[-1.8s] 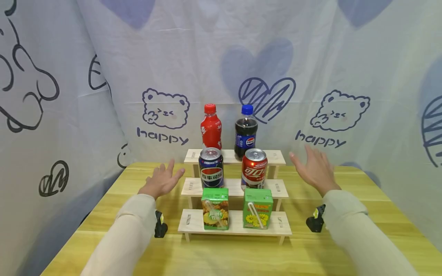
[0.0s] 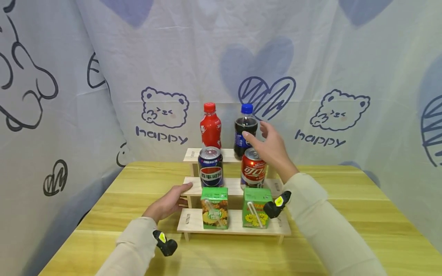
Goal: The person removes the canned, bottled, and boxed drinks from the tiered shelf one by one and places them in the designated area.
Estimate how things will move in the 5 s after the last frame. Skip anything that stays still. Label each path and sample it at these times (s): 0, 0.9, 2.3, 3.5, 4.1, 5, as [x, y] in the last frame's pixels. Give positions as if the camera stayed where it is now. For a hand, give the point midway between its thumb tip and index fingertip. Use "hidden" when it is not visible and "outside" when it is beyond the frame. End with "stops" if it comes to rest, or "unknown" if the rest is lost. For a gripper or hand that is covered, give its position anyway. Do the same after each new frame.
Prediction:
Pepsi bottle with blue cap: [245, 134] [246, 133] [276, 134] [308, 157] [314, 174] [314, 183]
right hand: [249, 126] [243, 128] [273, 128] [303, 150] [309, 168] [309, 176]

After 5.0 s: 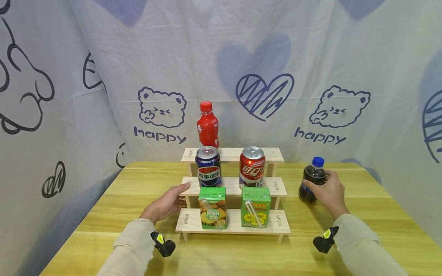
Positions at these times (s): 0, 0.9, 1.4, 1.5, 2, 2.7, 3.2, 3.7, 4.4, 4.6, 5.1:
right hand: [308, 174] [309, 174] [312, 165] [312, 163] [306, 146] [264, 131] [234, 123] [220, 123] [207, 122] [206, 122] [210, 122]

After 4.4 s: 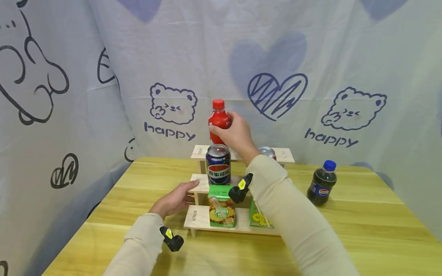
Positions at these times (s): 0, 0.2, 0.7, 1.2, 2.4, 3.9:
red plastic bottle: [220, 127] [220, 127] [223, 127] [235, 127] [255, 129] [285, 130]
right hand: [218, 120] [217, 121] [221, 120] [233, 120] [251, 121] [280, 124]

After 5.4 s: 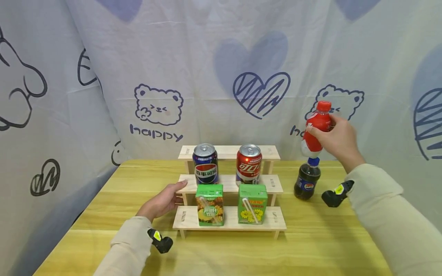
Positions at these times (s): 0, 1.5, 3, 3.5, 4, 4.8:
red plastic bottle: [317, 130] [341, 172] [337, 183] stops
right hand: [310, 122] [336, 163] [333, 174] [336, 173] [327, 170] [267, 162]

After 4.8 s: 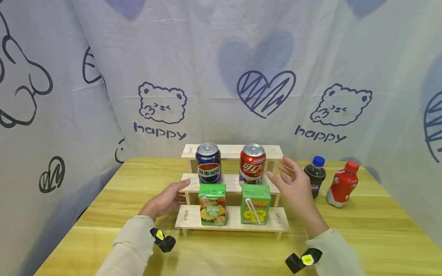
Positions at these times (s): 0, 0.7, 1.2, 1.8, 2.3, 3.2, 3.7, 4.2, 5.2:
red Coca-Cola can: [253, 164] [252, 164] [254, 164] [262, 165] [271, 167] [296, 172] [314, 179] [333, 194] [355, 208]
right hand: [271, 163] [251, 156] [252, 156] [261, 158] [270, 159] [295, 162] [314, 169] [332, 182] [353, 199]

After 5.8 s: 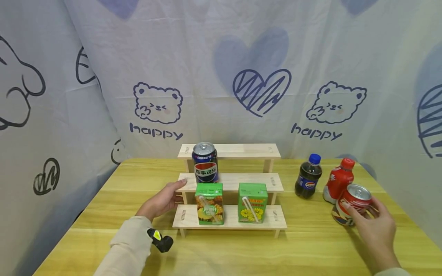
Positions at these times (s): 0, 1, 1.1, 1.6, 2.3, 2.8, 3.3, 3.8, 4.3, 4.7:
right hand: [349, 196] [356, 186] [356, 184] [332, 173] [276, 161] [242, 156] [216, 155] [204, 154] [204, 154] [208, 155]

